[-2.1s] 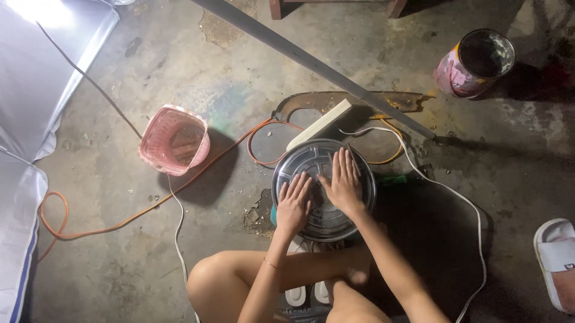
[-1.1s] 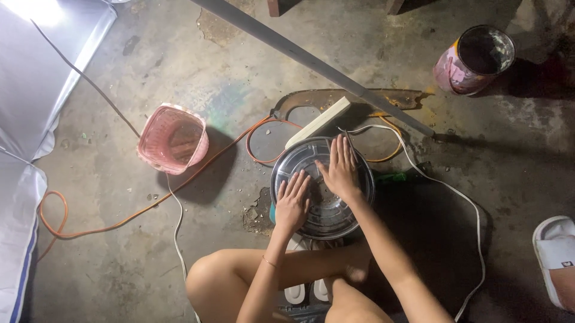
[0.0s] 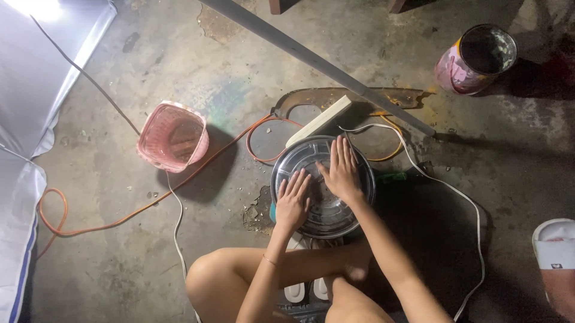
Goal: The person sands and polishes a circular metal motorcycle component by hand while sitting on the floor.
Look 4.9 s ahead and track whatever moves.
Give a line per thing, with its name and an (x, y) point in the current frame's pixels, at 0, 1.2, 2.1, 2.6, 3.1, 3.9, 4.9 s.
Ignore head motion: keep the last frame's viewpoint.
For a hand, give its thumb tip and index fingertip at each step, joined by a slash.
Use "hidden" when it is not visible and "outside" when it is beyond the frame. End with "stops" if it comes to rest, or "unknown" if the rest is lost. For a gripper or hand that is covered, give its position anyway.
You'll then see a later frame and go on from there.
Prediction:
right hand: (316, 164)/(334, 141) (310, 185)/(328, 161) (310, 179)/(327, 156) (310, 179)/(327, 155) (310, 180)/(326, 156) (309, 182)/(325, 157) (313, 183)/(327, 157)

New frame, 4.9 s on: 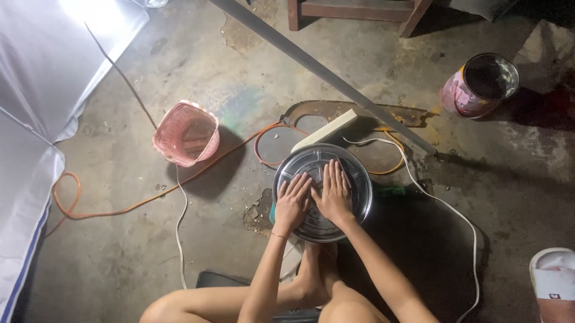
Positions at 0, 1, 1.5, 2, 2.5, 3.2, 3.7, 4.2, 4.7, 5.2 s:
left hand: (308, 199)/(312, 178) (315, 190)/(312, 174) (315, 188)/(313, 174) (312, 192)/(314, 175) (310, 191)/(312, 174) (310, 190)/(307, 166) (310, 183)/(311, 166) (309, 179)/(307, 169) (316, 174)/(299, 155) (312, 174)/(295, 159)
right hand: (312, 190)/(327, 166) (319, 193)/(327, 171) (317, 166)/(335, 146) (318, 202)/(326, 178) (318, 175)/(328, 152) (319, 170)/(332, 149) (325, 205)/(327, 179) (319, 176)/(335, 155) (321, 205)/(328, 176) (322, 206)/(328, 176)

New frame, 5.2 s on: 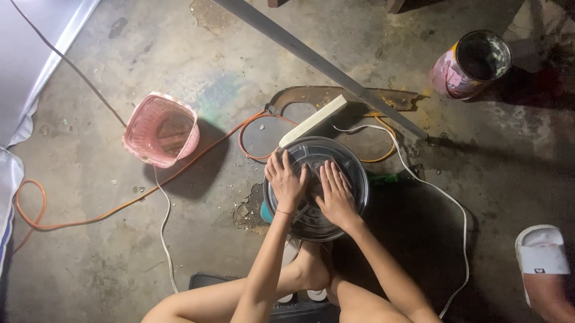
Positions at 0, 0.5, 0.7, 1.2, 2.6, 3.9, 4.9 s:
right hand: (317, 197)/(321, 166) (314, 197)/(320, 170) (314, 184)/(321, 159) (311, 194)/(321, 170) (317, 174)/(331, 152) (325, 166)/(342, 143) (324, 172)/(341, 148)

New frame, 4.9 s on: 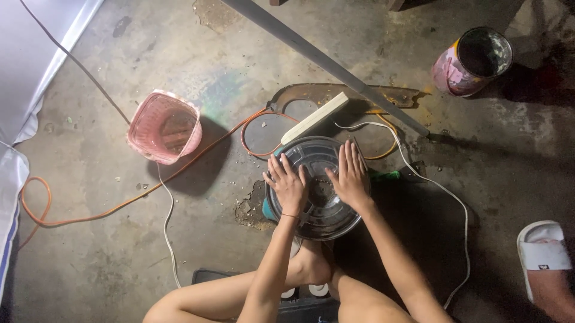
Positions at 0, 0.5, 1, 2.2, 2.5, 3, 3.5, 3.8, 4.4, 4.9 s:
right hand: (326, 169)/(343, 145) (322, 179)/(336, 154) (315, 186)/(329, 159) (313, 173)/(325, 147) (313, 171)/(326, 146) (315, 181)/(327, 154) (314, 194)/(327, 167) (318, 181)/(332, 155) (315, 205)/(327, 178) (326, 172)/(342, 146)

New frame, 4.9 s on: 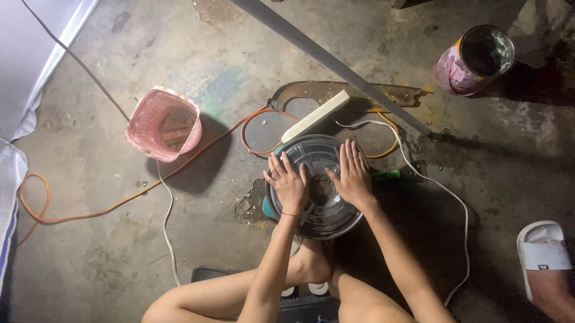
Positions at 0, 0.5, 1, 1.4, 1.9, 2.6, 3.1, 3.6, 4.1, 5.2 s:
right hand: (326, 170)/(342, 145) (322, 193)/(335, 166) (321, 187)/(337, 160) (316, 183)/(330, 155) (314, 179)/(327, 151) (309, 159)/(316, 136) (316, 185)/(322, 161) (311, 169)/(322, 144) (313, 170)/(323, 144) (310, 157)/(324, 132)

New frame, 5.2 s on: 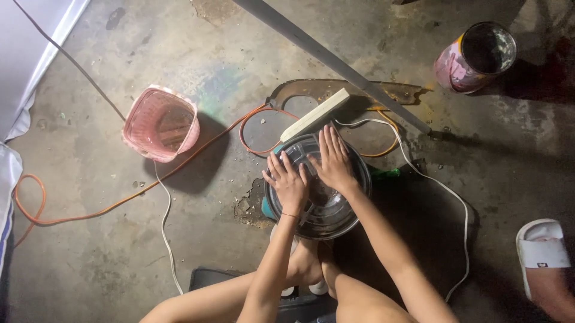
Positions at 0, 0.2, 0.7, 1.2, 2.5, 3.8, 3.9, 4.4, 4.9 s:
right hand: (307, 156)/(321, 130) (308, 173)/(321, 146) (306, 162)/(318, 135) (306, 188)/(319, 160) (303, 158)/(318, 130) (316, 183)/(319, 161) (317, 177)/(318, 156) (323, 162)/(318, 148) (324, 156)/(315, 145)

